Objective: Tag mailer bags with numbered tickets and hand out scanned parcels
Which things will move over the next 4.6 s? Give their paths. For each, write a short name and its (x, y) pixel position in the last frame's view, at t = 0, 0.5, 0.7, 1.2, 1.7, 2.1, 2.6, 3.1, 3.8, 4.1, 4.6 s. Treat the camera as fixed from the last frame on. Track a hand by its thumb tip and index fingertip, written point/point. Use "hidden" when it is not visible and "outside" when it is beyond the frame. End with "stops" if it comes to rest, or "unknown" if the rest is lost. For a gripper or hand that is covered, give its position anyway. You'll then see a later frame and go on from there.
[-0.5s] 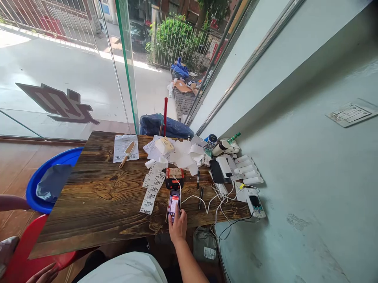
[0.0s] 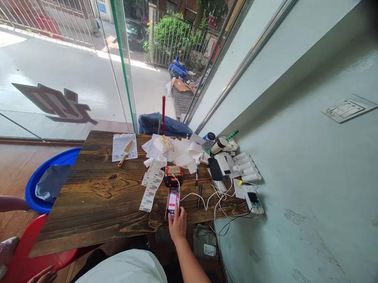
white charging cable: (197, 195) (197, 195) (197, 195) (193, 236) (202, 222) (200, 225) (200, 226) (200, 224) (200, 222) (202, 225) (197, 226)
right hand: (171, 213)/(176, 201) (178, 201)/(183, 196) (173, 181)/(179, 180) (194, 209)/(191, 210) (190, 215)/(185, 220) (183, 216)/(180, 222) (184, 219)/(180, 225) unknown

